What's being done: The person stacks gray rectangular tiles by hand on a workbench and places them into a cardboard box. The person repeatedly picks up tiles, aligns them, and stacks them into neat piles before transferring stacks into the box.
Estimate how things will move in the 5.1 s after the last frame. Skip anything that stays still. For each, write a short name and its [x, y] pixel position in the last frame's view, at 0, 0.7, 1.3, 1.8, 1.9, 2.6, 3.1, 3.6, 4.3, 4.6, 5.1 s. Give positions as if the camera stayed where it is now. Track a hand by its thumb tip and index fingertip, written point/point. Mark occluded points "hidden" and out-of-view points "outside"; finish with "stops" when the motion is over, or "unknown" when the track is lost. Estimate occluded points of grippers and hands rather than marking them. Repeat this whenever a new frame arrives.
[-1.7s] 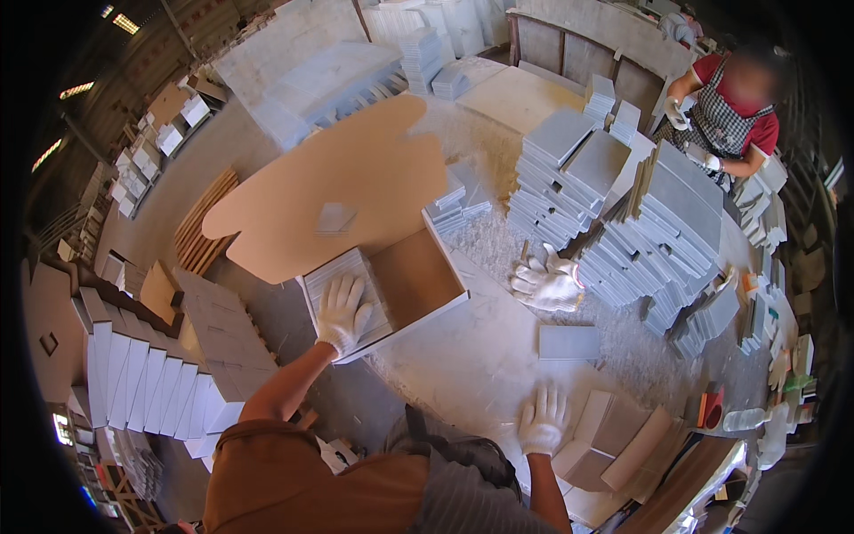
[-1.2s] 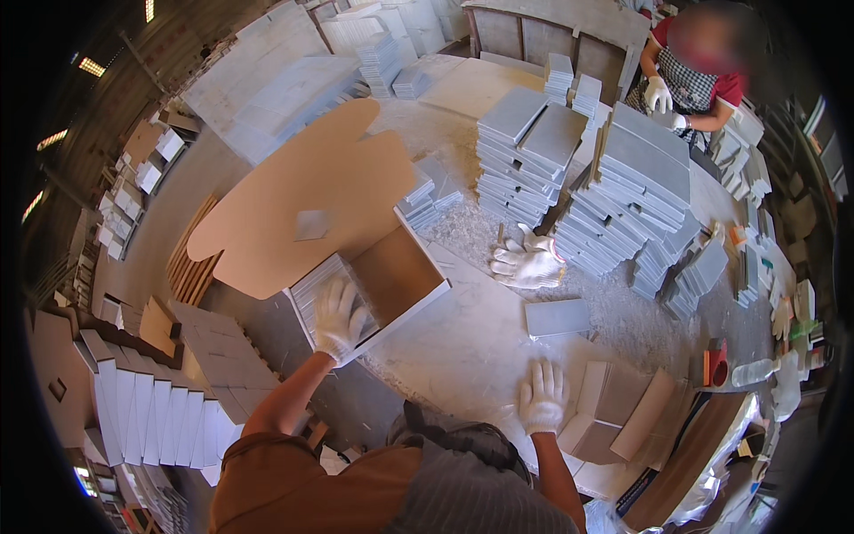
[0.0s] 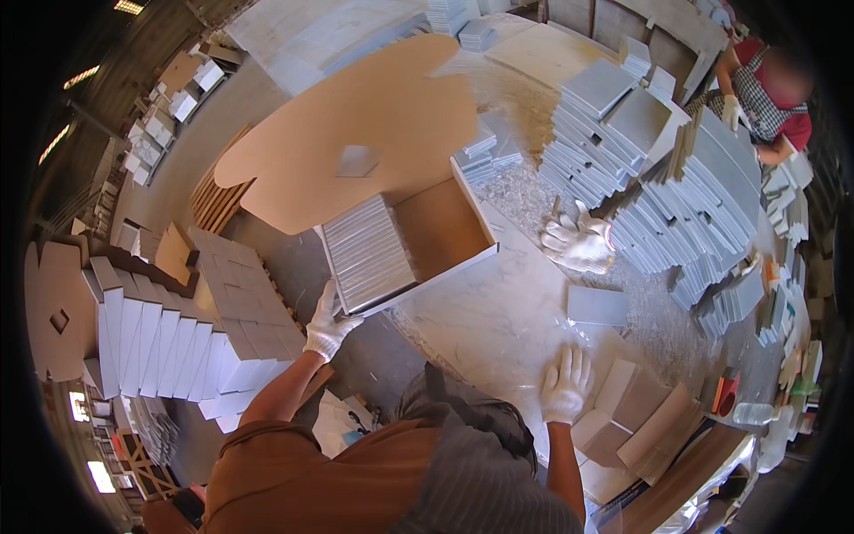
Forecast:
small bunch of gray tiles: hidden hidden [730, 244] [730, 244] [730, 244] [730, 244] [735, 244] [725, 239] [746, 334] [662, 352] [525, 368]
left hand: [361, 323]/[335, 279] [360, 316]/[342, 274] [346, 315]/[334, 270] [467, 339]/[484, 323] [508, 368]/[529, 354] [605, 343]/[618, 330] [726, 287]/[739, 257] [721, 255]/[723, 216] [746, 347]/[741, 334] [631, 383]/[662, 327] [501, 376]/[539, 356]

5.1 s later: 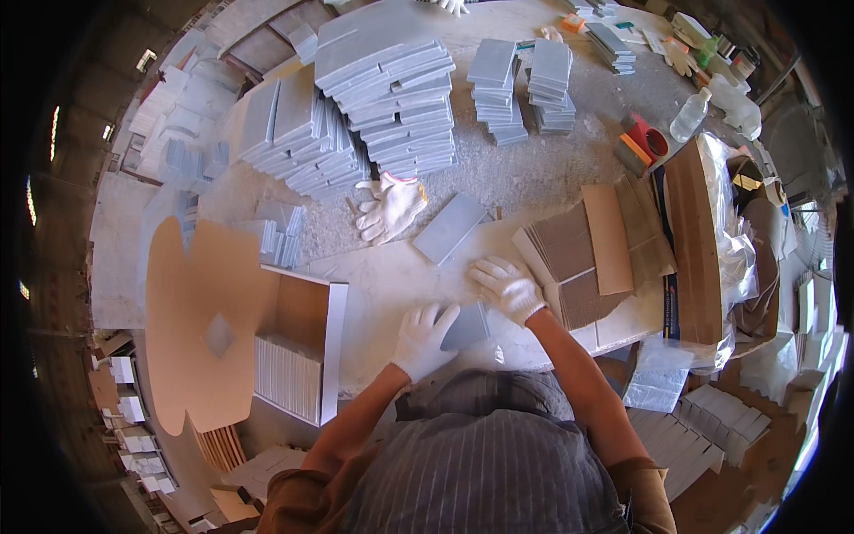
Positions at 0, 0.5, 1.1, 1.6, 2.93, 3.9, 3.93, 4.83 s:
clear plastic sheet: hidden hidden hidden hidden [463, 286] [463, 341] [464, 340] [471, 324]
left hand: [453, 350]/[456, 309] [460, 347]/[461, 306] [472, 342]/[474, 305] [474, 347]/[478, 307] [445, 297]/[416, 274] [425, 357]/[432, 348] [426, 357]/[432, 348] [476, 338]/[487, 324]
right hand: [482, 290]/[474, 272] [483, 288]/[476, 274] [490, 283]/[479, 272] [484, 277]/[493, 232] [487, 265]/[486, 259] [504, 351]/[497, 345] [503, 351]/[497, 345] [512, 345]/[500, 335]

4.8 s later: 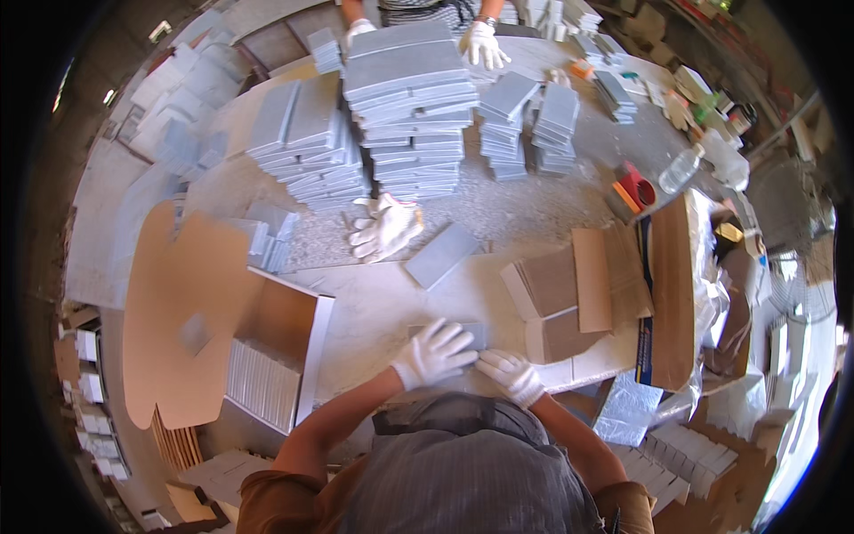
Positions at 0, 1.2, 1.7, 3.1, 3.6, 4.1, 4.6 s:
small bunch of gray tiles: [508, 95] [508, 95] [508, 95] [516, 205] [437, 307] [454, 339] [452, 340]
left hand: [457, 363]/[470, 351] [456, 372]/[461, 367] [466, 313]/[473, 301] [523, 229]/[505, 179] [445, 329]/[430, 280] [445, 361]/[458, 322] [449, 362]/[456, 318]
right hand: [492, 374]/[481, 363] [468, 363]/[465, 337] [462, 364]/[458, 337] [457, 366]/[453, 340] [473, 371]/[473, 349] [486, 376]/[485, 359] [493, 373]/[491, 359]

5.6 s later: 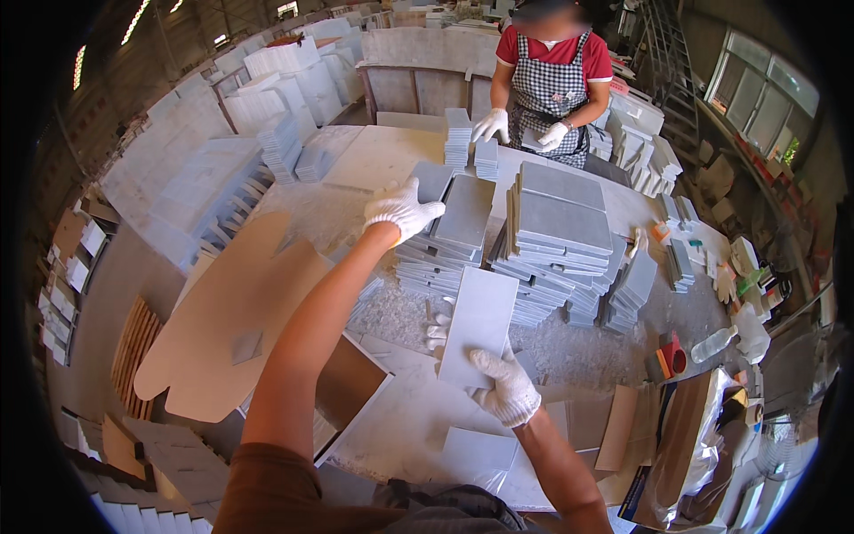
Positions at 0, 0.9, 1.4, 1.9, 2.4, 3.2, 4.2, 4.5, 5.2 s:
small bunch of gray tiles: [479, 327] [529, 361] [522, 381] [536, 390] [534, 389] hidden [546, 363] [544, 383] [527, 392]
gray rectangular tiles: [426, 191] [426, 244] [473, 361] [487, 375] [489, 378] [490, 380] [503, 350] [498, 361] [485, 377]
left hand: [440, 205]/[411, 180] [418, 219]/[433, 222] [465, 337]/[479, 331] [478, 349]/[488, 340] [480, 351]/[488, 347] [484, 357]/[493, 343] [502, 326]/[505, 328] [497, 339]/[505, 335] [493, 357]/[500, 349]
right hand: [475, 354]/[468, 319] [565, 366]/[512, 355] [528, 385]/[534, 356] [553, 394]/[559, 364] [548, 392]/[563, 365] unknown

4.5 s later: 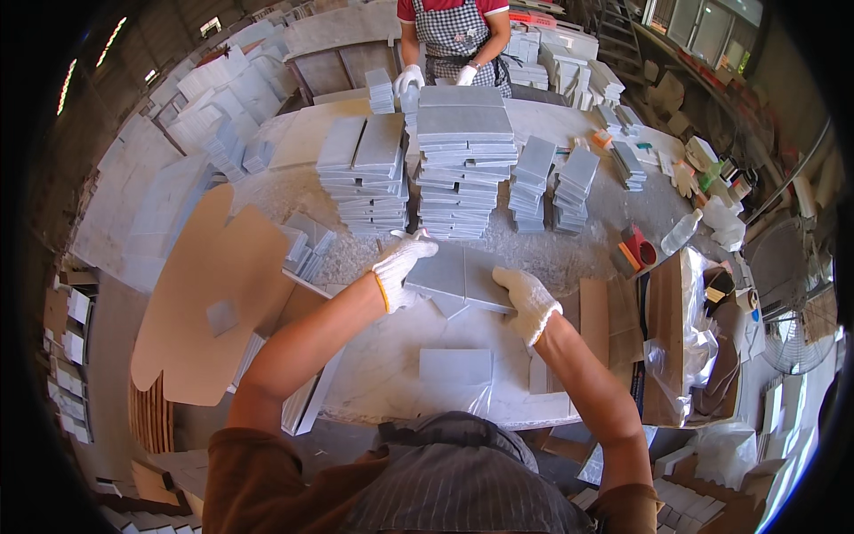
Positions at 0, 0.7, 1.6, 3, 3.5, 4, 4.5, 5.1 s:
small bunch of gray tiles: [490, 280] [477, 294] [469, 302] [481, 336] [475, 365] [475, 396] [478, 371] [470, 371]
gray rectangular tiles: [436, 267] [428, 285] [423, 297] [458, 331] [454, 363] [459, 393] [467, 372] [463, 372]
left hand: [430, 247]/[440, 243] [430, 263]/[438, 257] [419, 274]/[427, 274] [446, 298]/[455, 285] [479, 351]/[467, 314] [462, 364]/[453, 334] [483, 407]/[466, 334] [485, 385]/[470, 337]
right hand: [494, 266]/[486, 271] [481, 283]/[477, 287] [480, 294]/[484, 289] [485, 326]/[482, 292] [463, 361]/[473, 323] [457, 380]/[460, 348] [464, 380]/[463, 356] [471, 353]/[461, 346]

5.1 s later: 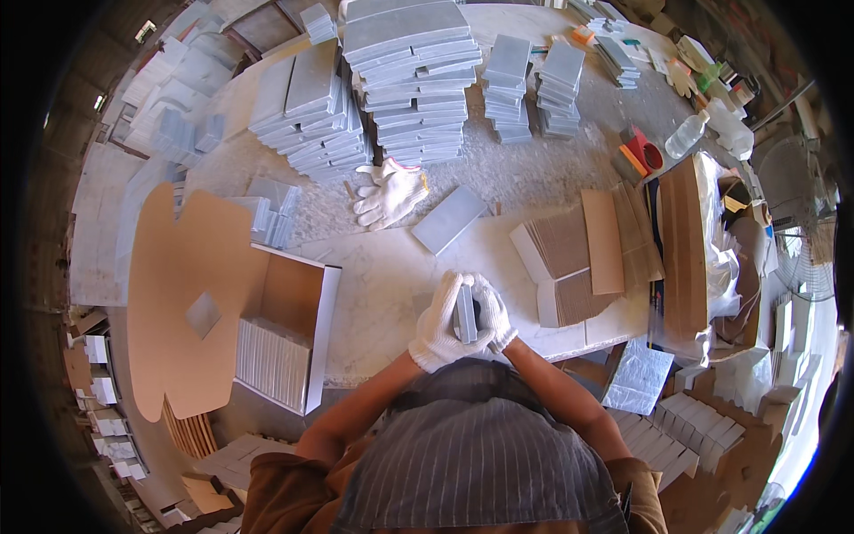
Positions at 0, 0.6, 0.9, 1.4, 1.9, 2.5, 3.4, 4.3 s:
small bunch of gray tiles: [471, 314] [473, 323] [473, 322] [473, 322] [487, 304] [500, 282] [512, 54] [479, 252]
gray rectangular tiles: [464, 314] [465, 323] [465, 322] [465, 322] [459, 303] [264, 99] [270, 94] [270, 94]
left hand: [490, 329]/[463, 279] [493, 348]/[463, 283] [494, 350]/[467, 288] [491, 354]/[467, 287] [473, 333]/[447, 271] [289, 75]/[248, 82] [422, 282]/[416, 259] [445, 237]/[431, 222]
right hand: [470, 291]/[458, 283] [475, 296]/[463, 289] [473, 302]/[463, 291] [467, 349]/[464, 290] [469, 339]/[478, 286] [492, 307]/[495, 264] [530, 51]/[534, 49] [484, 265]/[490, 259]

